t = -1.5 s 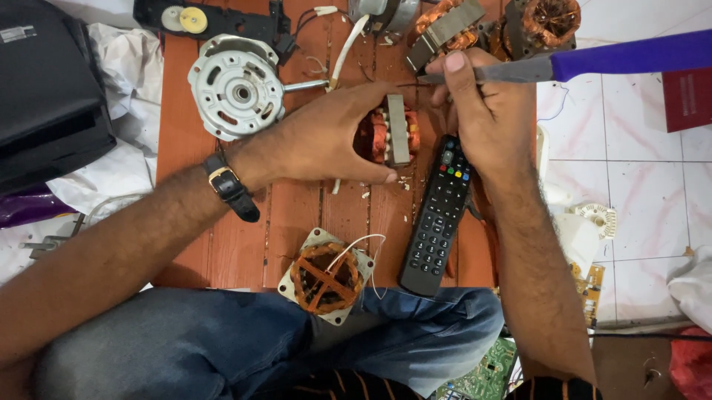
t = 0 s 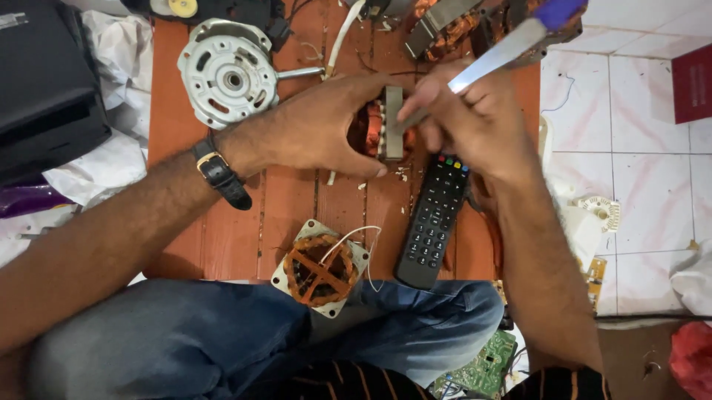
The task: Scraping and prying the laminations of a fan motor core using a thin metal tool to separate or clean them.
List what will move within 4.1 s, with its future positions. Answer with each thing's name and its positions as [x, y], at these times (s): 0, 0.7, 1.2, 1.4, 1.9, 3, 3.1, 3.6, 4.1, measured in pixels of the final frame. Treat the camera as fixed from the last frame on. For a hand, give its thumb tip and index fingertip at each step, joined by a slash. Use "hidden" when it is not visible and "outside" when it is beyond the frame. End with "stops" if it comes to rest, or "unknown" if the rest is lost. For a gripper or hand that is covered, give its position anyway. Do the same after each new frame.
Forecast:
knife with purple handle: [540, 23] [547, 17] [537, 18] [546, 17] [553, 28] [547, 25] [532, 25] [510, 44] [574, 17]
left hand: [371, 175]/[405, 96] [370, 172]/[402, 97] [372, 170]/[395, 106] [372, 175]/[392, 111] [369, 174]/[397, 97] [365, 171]/[387, 107] [365, 171]/[388, 111] [365, 169]/[399, 101] [377, 173]/[404, 53]
right hand: [418, 92]/[410, 110] [422, 87]/[416, 106] [427, 97]/[413, 114] [421, 84]/[412, 103] [427, 83]/[410, 103] [424, 79]/[406, 101] [415, 101]/[404, 122] [398, 128]/[395, 145] [457, 54]/[435, 81]

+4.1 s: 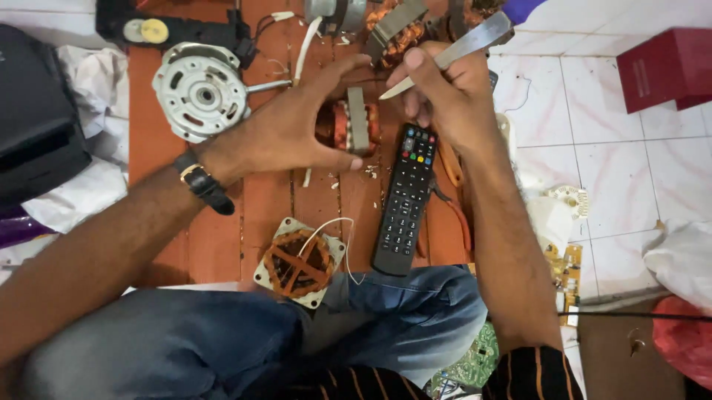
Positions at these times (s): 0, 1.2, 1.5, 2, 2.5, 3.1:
knife with purple handle: [506, 18] [484, 18] [482, 20] [473, 29] [468, 30] [476, 34]
left hand: [351, 171]/[365, 59] [351, 171]/[364, 99] [351, 171]/[370, 101] [353, 177]/[368, 106] [347, 172]/[373, 106] [354, 177]/[369, 120]
right hand: [411, 56]/[396, 83] [383, 63]/[375, 92] [386, 60]/[377, 90] [377, 79]/[377, 95] [364, 87]/[361, 111] [376, 73]/[372, 98]

